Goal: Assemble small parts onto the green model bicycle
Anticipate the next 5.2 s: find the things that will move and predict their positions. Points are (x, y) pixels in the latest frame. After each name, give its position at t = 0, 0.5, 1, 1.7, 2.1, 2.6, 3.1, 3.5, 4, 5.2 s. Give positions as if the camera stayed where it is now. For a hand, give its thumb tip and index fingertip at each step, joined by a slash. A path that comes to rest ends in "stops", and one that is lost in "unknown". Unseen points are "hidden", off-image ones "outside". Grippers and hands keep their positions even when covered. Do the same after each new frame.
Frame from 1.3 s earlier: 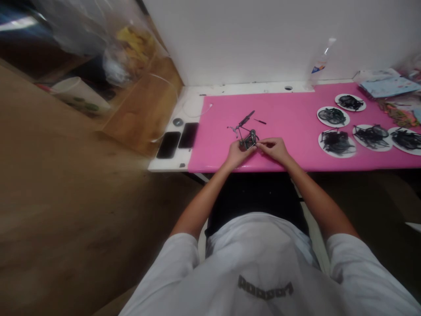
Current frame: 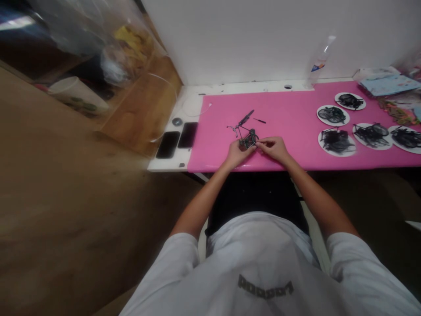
right hand: (255, 144)/(255, 142) (256, 144)/(255, 142) (256, 144)/(254, 142) (255, 143)/(254, 142) (255, 144)/(254, 141) (255, 144)/(255, 142) (255, 144)/(254, 142) (256, 144)/(255, 142) (257, 147)/(253, 145) (260, 127)/(259, 129)

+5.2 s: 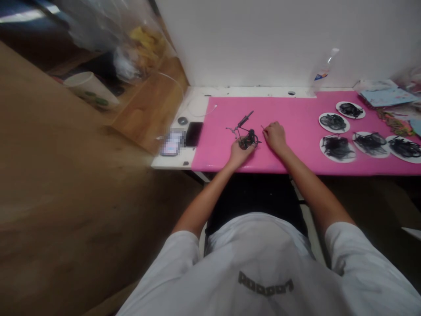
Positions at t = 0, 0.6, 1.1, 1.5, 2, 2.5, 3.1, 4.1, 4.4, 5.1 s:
small black screwdriver: (265, 130) (267, 136) (267, 144) stops
right hand: (264, 131)/(263, 133) (268, 138)/(268, 139) (267, 146)/(263, 144) (267, 148)/(262, 147) (269, 148)/(262, 147) (266, 149)/(260, 147) (268, 149)/(260, 146) (261, 148)/(263, 146) stops

